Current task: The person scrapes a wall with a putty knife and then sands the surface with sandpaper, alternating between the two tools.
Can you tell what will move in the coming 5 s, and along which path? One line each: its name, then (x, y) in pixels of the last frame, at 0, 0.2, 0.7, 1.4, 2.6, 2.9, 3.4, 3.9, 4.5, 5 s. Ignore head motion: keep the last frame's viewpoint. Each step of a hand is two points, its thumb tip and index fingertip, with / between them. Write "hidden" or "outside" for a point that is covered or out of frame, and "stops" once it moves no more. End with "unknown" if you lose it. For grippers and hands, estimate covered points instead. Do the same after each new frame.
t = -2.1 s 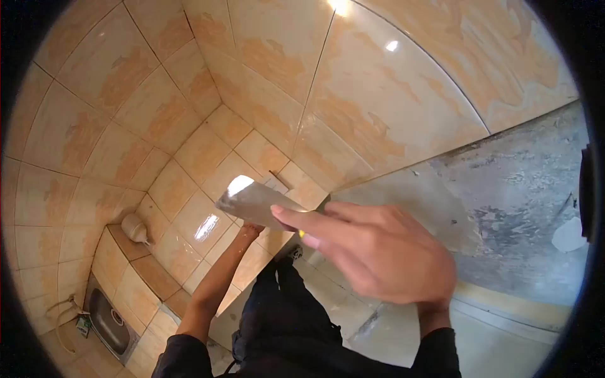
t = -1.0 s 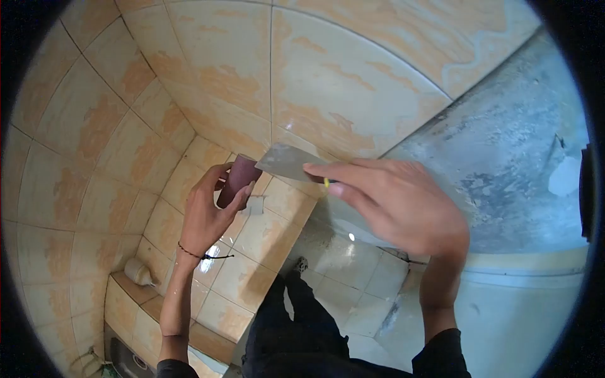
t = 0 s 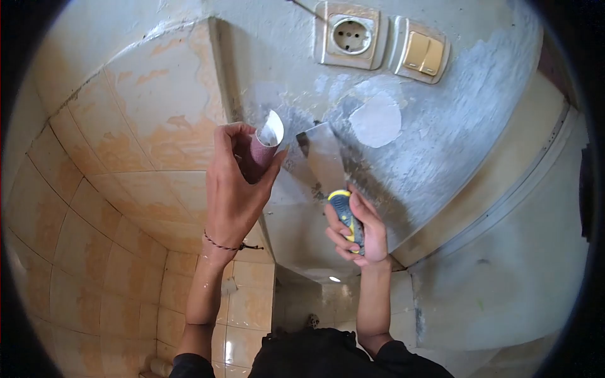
putty knife with yellow and gray handle: (336, 187) (324, 182) (318, 170) (292, 145) (304, 160) (301, 167) (300, 150) (262, 208) (257, 209) (252, 201)
maroon sandpaper sheet: (263, 147) (269, 129) (295, 153) (268, 163) (306, 186) (305, 185) (283, 187) (319, 180) (333, 148) (340, 149)
left hand: (278, 152)/(252, 132) (286, 137)/(260, 117) (311, 157)/(290, 143) (282, 165)/(279, 163) (271, 218)/(292, 201) (285, 217)/(291, 196) (291, 220)/(294, 204) (273, 234)/(277, 225) (266, 234)/(273, 223) (260, 226)/(268, 215)
right hand: (358, 192)/(329, 180) (345, 190)/(319, 180) (326, 180)/(319, 140) (276, 205)/(288, 147) (298, 192)/(297, 185) (303, 193)/(297, 176) (283, 194)/(291, 171) (326, 183)/(345, 165) (332, 167)/(331, 148) (312, 169)/(337, 140)

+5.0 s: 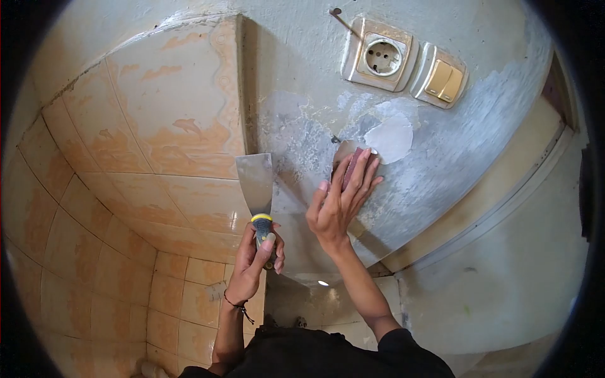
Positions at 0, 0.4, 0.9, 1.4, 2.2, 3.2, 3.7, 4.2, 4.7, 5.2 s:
putty knife with yellow and gray handle: (261, 213) (258, 215) (246, 212) (246, 218) (256, 219) (246, 284) (233, 301) stops
maroon sandpaper sheet: (352, 164) (306, 148) (300, 153) (304, 166) (299, 153) (311, 174) (309, 180) (313, 177) (322, 167) (335, 167)
left hand: (270, 239)/(276, 227) (266, 239)/(272, 227) (255, 239)/(262, 226) (254, 242)/(263, 229) (263, 244)/(270, 233) (246, 294)/(244, 287) (236, 310)/(229, 306) (238, 307)/(228, 304) (260, 219)/(248, 195) (282, 167)/(280, 130)
right hand: (322, 182)/(349, 155) (296, 180)/(302, 152) (284, 178)/(294, 149) (284, 184)/(297, 155) (285, 178)/(292, 150) (289, 197)/(301, 170) (286, 194)/(303, 168) (291, 195)/(307, 167) (301, 188)/(314, 159) (322, 185)/(326, 166)

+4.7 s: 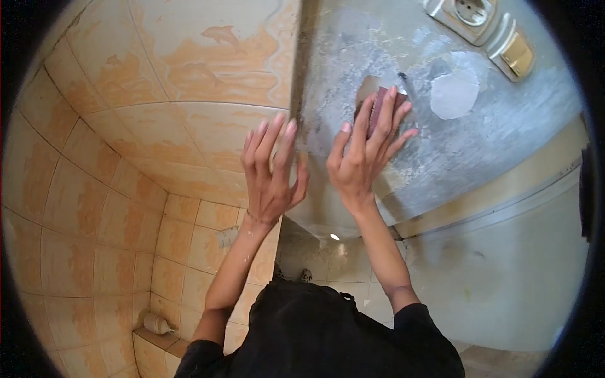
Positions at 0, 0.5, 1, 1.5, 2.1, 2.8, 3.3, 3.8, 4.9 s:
maroon sandpaper sheet: (379, 107) (394, 109) (418, 115) (375, 131) (359, 109) (376, 114) (388, 141) (401, 133) (355, 133)
left hand: (296, 157)/(289, 126) (334, 97)/(338, 54) (332, 98)/(340, 54) (323, 115)/(314, 72) (322, 138)/(304, 77) (342, 153)/(325, 94) (382, 157)/(366, 99) (382, 158)/(358, 110) (308, 137)/(292, 95)
right hand: (350, 127)/(371, 96) (376, 126)/(386, 105) (414, 143)/(416, 125) (375, 138)/(385, 106) (352, 120)/(357, 83) (360, 138)/(369, 102) (361, 154)/(383, 122) (390, 154)/(400, 126) (344, 140)/(362, 112)

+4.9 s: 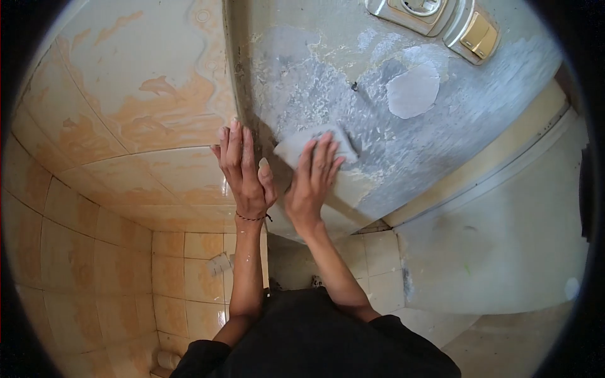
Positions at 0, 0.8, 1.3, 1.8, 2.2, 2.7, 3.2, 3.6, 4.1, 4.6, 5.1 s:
maroon sandpaper sheet: (316, 151) (294, 131) (296, 124) (290, 70) (289, 98) (288, 126) (305, 132) (337, 133) (390, 154) (393, 153) (408, 163)
left hand: (266, 169)/(244, 128) (260, 191)/(237, 129) (259, 192)/(237, 129) (257, 192)/(237, 129) (256, 188)/(237, 129) (252, 193)/(236, 130) (262, 185)/(234, 127) (283, 179)/(242, 128) (343, 159)/(333, 123) (367, 143)/(346, 106) (357, 147)/(340, 109)
right hand: (306, 160)/(319, 129) (281, 156)/(285, 121) (290, 148)/(288, 107) (282, 114)/(282, 63) unknown

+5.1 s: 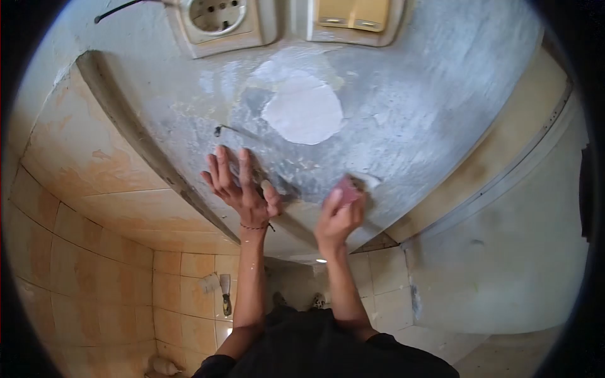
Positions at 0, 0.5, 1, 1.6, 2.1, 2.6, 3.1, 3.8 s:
maroon sandpaper sheet: (353, 189) (339, 187) (340, 196) (393, 190) (372, 197) (343, 200) (367, 198) (412, 200)
left hand: (268, 182)/(240, 148) (268, 185)/(248, 149) (266, 185)/(238, 149) (291, 180)/(257, 149) (293, 182)/(257, 149) (281, 189)/(256, 153) (294, 190)/(271, 150) (296, 182)/(269, 148)
right hand: (332, 189)/(330, 190) (327, 185)/(321, 190) (335, 190)/(333, 190) (377, 185)/(372, 184) (369, 193)/(362, 198) (338, 198)/(334, 199) (371, 195)/(363, 199) (406, 193)/(395, 199)

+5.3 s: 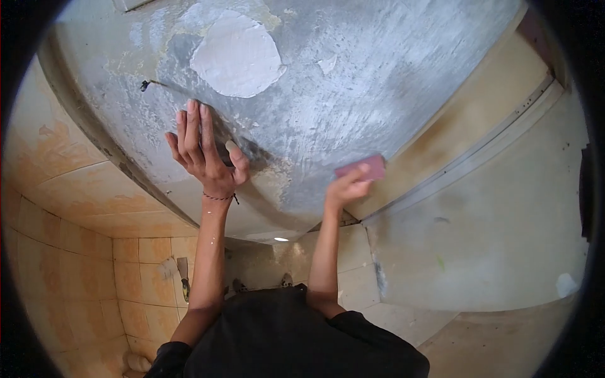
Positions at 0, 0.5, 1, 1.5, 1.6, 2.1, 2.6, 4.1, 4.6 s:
maroon sandpaper sheet: (361, 169) (299, 168) (354, 164) (364, 164) (354, 163) (270, 160) (244, 156) (264, 145) (258, 144)
left hand: (231, 145)/(201, 106) (232, 143)/(202, 105) (235, 143)/(202, 106) (234, 144)/(201, 106) (233, 146)/(199, 107) (186, 164)/(160, 129) (181, 167)/(159, 131) stops
right hand: (362, 167)/(347, 171) (289, 165)/(291, 159) (353, 160)/(345, 165) (354, 158)/(343, 163) (344, 158)/(331, 164) (257, 153)/(256, 157) (235, 148)/(236, 153) (256, 136)/(249, 150) (245, 139)/(240, 151)

